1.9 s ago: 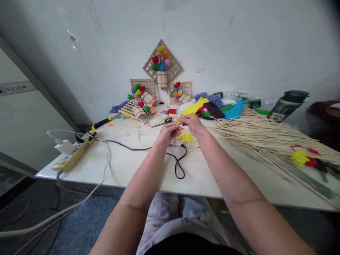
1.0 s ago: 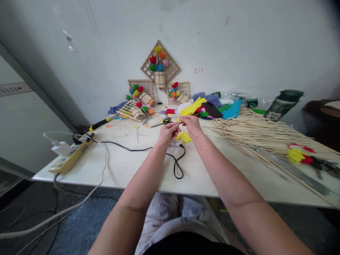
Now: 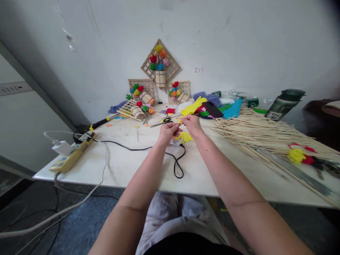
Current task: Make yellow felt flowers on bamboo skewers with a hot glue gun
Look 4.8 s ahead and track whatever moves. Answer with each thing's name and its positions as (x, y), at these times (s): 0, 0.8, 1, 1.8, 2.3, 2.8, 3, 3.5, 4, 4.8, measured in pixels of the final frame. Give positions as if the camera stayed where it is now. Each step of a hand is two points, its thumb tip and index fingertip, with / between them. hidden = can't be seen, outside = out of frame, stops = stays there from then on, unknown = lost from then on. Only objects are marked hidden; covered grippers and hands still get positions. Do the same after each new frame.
yellow felt flower on bamboo skewer: (180, 121) (180, 123) (180, 123) (179, 121) (178, 121) (178, 121) (177, 121) (175, 119) (157, 113) (155, 115)
white hot glue gun: (175, 142) (175, 142) (175, 142) (175, 142) (175, 142) (175, 142) (175, 142) (175, 142) (165, 139) (178, 115)
left hand: (182, 123)/(181, 126) (183, 125)/(181, 127) (183, 125)/(182, 128) (181, 123)/(179, 126) (179, 124)/(177, 126) (179, 123)/(178, 126) (179, 123)/(177, 125) (176, 122)/(174, 124) (160, 116)/(158, 118) (158, 118)/(156, 120)
right hand: (180, 118)/(183, 122) (180, 120)/(183, 123) (180, 120)/(184, 123) (180, 118)/(177, 123) (183, 117)/(183, 121) (180, 121)/(180, 122) (180, 121)/(180, 122) (179, 121)/(178, 122) (168, 144)/(169, 137) (173, 124)/(173, 124)

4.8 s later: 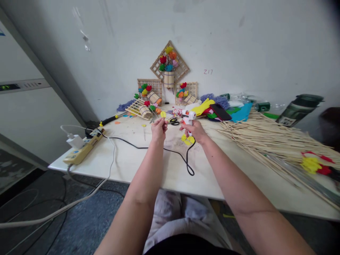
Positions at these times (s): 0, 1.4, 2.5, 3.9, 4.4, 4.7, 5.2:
yellow felt flower on bamboo skewer: (163, 115) (168, 116) stops
left hand: (166, 117)/(164, 120) (169, 118)/(168, 120) (169, 118)/(168, 120) (171, 119)/(170, 121) stops
right hand: (181, 125)/(181, 124) (180, 122)/(182, 129) (179, 123)/(184, 130) (180, 122)/(185, 129) (179, 123)/(184, 129) stops

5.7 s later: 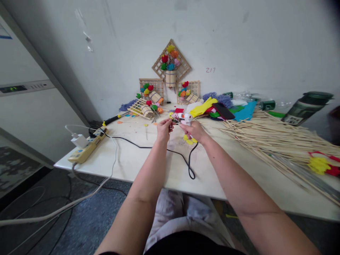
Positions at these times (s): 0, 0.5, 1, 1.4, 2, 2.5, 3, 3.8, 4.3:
yellow felt flower on bamboo skewer: (171, 115) (170, 115) (171, 115) (168, 114) (169, 115) (171, 114) (168, 114) (166, 108) (169, 110)
white hot glue gun: (185, 118) (184, 118) (184, 118) (185, 117) (186, 116) (186, 116) (190, 114) (174, 135) (181, 140)
left hand: (173, 119)/(172, 120) (172, 119)/(171, 119) (173, 119)/(172, 119) (170, 118)/(169, 118) (171, 119)/(170, 119) (173, 119)/(172, 119) (171, 118)/(169, 118) (168, 114)/(166, 114) (171, 116)/(169, 115)
right hand: (179, 125)/(184, 130) (179, 126)/(184, 130) (179, 125)/(184, 130) (180, 125)/(186, 130) (181, 123)/(186, 129) (181, 123)/(186, 129) (183, 121)/(188, 127) (173, 139)/(177, 136) (182, 136)/(184, 136)

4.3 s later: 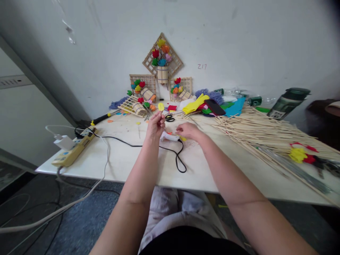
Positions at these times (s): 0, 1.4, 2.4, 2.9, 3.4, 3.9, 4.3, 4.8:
yellow felt flower on bamboo skewer: (161, 108) (169, 112) (173, 113) (177, 115) stops
yellow felt petal: hidden (188, 133) (185, 117) (181, 115) (181, 116) stops
left hand: (163, 113)/(161, 112) (170, 116)/(168, 117) (173, 118)/(172, 118) (177, 120)/(176, 120) stops
right hand: (175, 133)/(177, 133) (189, 138)/(188, 133) (185, 119)/(186, 118) (182, 115)/(183, 113) (182, 115)/(184, 112) (183, 115)/(185, 112) (183, 114)/(185, 112) (179, 120)/(183, 122)

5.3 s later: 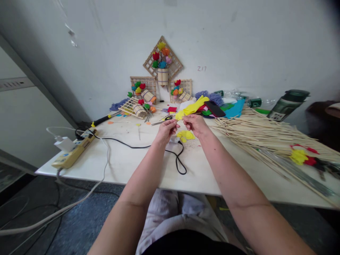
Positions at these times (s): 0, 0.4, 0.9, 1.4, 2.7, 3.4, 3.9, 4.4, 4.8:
left hand: (178, 123)/(177, 122) (178, 122)/(177, 122) (179, 123)/(178, 122) (179, 122)/(178, 122) (181, 123)/(181, 123) (180, 122)/(179, 125) (181, 122)/(180, 124) (183, 123)/(182, 126) (185, 125)/(183, 128)
right hand: (181, 118)/(185, 120) (178, 119)/(183, 122) (178, 119)/(183, 123) (177, 117)/(183, 123) (178, 116)/(181, 119) (183, 112)/(178, 116) (184, 113)/(182, 118) (181, 116)/(184, 119) (182, 118)/(185, 121)

